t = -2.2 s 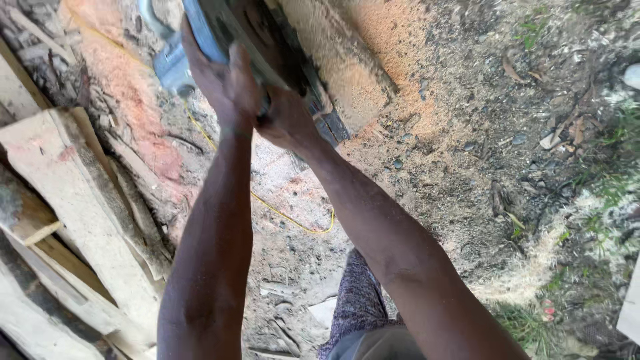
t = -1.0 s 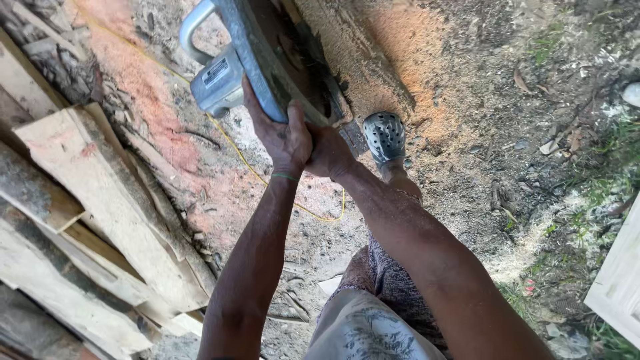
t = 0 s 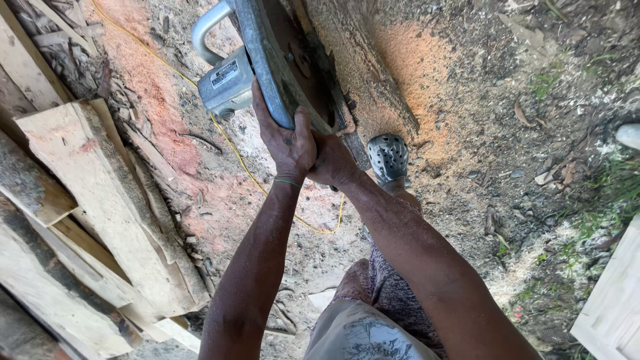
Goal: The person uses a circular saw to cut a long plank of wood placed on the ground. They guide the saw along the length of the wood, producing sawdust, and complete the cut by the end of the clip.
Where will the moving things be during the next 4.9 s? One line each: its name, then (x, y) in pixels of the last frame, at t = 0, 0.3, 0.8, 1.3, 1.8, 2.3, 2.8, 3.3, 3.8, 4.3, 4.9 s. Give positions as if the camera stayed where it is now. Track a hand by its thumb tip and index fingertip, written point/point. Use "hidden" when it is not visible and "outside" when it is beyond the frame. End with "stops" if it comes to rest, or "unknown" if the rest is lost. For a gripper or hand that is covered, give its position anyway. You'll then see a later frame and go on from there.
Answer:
large blue-gray corded circular saw: (268, 60) (264, 53) (261, 55) (263, 53) (258, 48) (258, 50) (265, 80) (259, 57) (253, 48) (253, 39) (254, 40)
left hand: (300, 113)/(252, 76) (295, 108)/(247, 72) (294, 106)/(248, 72) (294, 107)/(249, 75) (292, 99)/(246, 69) (290, 95)/(244, 61) (296, 108)/(251, 82) (294, 103)/(247, 70) (290, 97)/(242, 64) (289, 92)/(239, 55) (289, 92)/(238, 53)
right hand: (291, 168)/(301, 136) (292, 165)/(298, 132) (288, 164)/(296, 132) (291, 171)/(297, 136) (290, 167)/(295, 135) (278, 148)/(299, 123) (280, 151)/(298, 131) (279, 143)/(297, 118) (275, 142)/(294, 112) stops

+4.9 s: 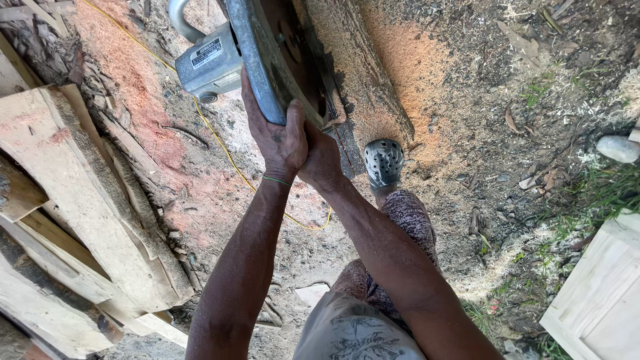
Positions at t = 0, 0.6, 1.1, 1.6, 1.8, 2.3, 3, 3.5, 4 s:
large blue-gray corded circular saw: (257, 50) (250, 36) (240, 54) (285, 97) (253, 74) (239, 48) (239, 29) (237, 28) (289, 99)
left hand: (295, 108)/(241, 66) (288, 95)/(234, 51) (285, 95)/(234, 65) unknown
right hand: (274, 151)/(292, 123) (269, 142)/(287, 114) (268, 141)/(283, 109) (280, 151)/(289, 129) (271, 146)/(278, 116) (271, 136)/(283, 109) (262, 131)/(282, 92) (259, 125)/(278, 85) (275, 112)/(286, 95)

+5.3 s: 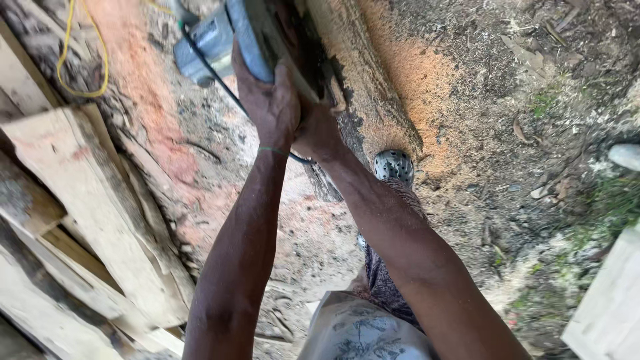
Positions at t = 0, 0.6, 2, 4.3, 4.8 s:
large blue-gray corded circular saw: (255, 32) (253, 11) outside hidden hidden
left hand: (284, 63)/(234, 34) (275, 50)/(225, 17) (266, 31)/outside unknown
right hand: (276, 114)/(284, 94) (267, 114)/(279, 85) (254, 97)/(275, 77) (284, 87)/(293, 86) unknown

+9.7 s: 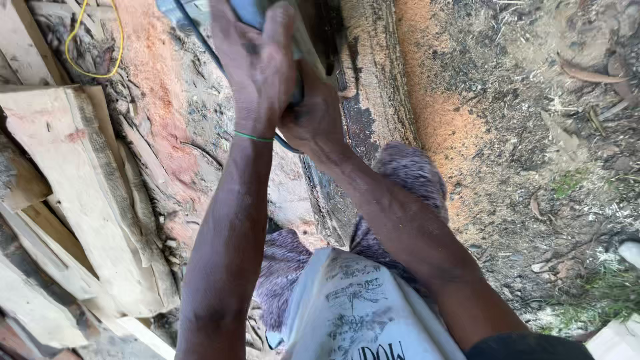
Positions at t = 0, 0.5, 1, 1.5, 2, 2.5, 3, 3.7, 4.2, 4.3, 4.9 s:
large blue-gray corded circular saw: (265, 15) outside outside outside outside outside outside outside outside outside outside
left hand: (279, 20)/outside (292, 36)/outside (298, 44)/outside (279, 1)/outside outside outside outside (269, 22)/outside outside outside outside
right hand: (260, 103)/(278, 83) (256, 96)/(282, 55) (261, 92)/(283, 60) (247, 60)/(274, 20) (245, 45)/outside (239, 42)/outside (259, 35)/(275, 11) (268, 44)/(285, 36) (271, 88)/(286, 87) (274, 90)/(288, 86) (275, 66)/(289, 59)

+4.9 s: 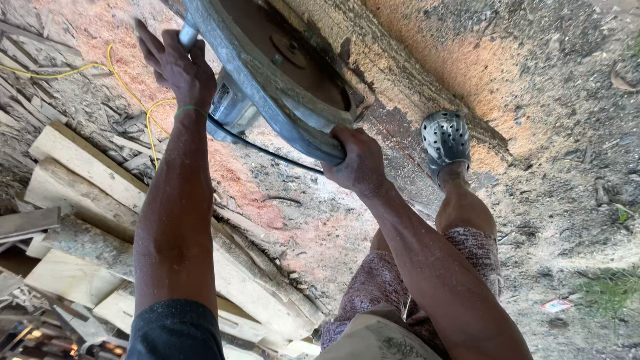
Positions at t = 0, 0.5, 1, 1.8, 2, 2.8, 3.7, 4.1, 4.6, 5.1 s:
large blue-gray corded circular saw: (265, 72) (246, 57) (240, 49) (249, 58) (255, 71) (257, 59) (241, 36) (230, 30) (229, 26) (222, 20)
left hand: (197, 44)/(184, 35) (169, 24)/(154, 9) (163, 17)/(149, 6) (175, 22)/outside (181, 29)/(163, 17) (330, 121)/(286, 103) (311, 101)/(271, 85) (304, 95)/(267, 81) (296, 89)/(267, 76) (293, 84)/(256, 73)
right hand: (323, 149)/(329, 139) (298, 131)/(303, 119) (292, 125)/(299, 115) (291, 132)/(298, 119) (302, 140)/(310, 128) (315, 149)/(325, 128) (292, 124)/(300, 107) (286, 118)/(296, 105) (283, 113)/(293, 99) (279, 110)/(289, 93)

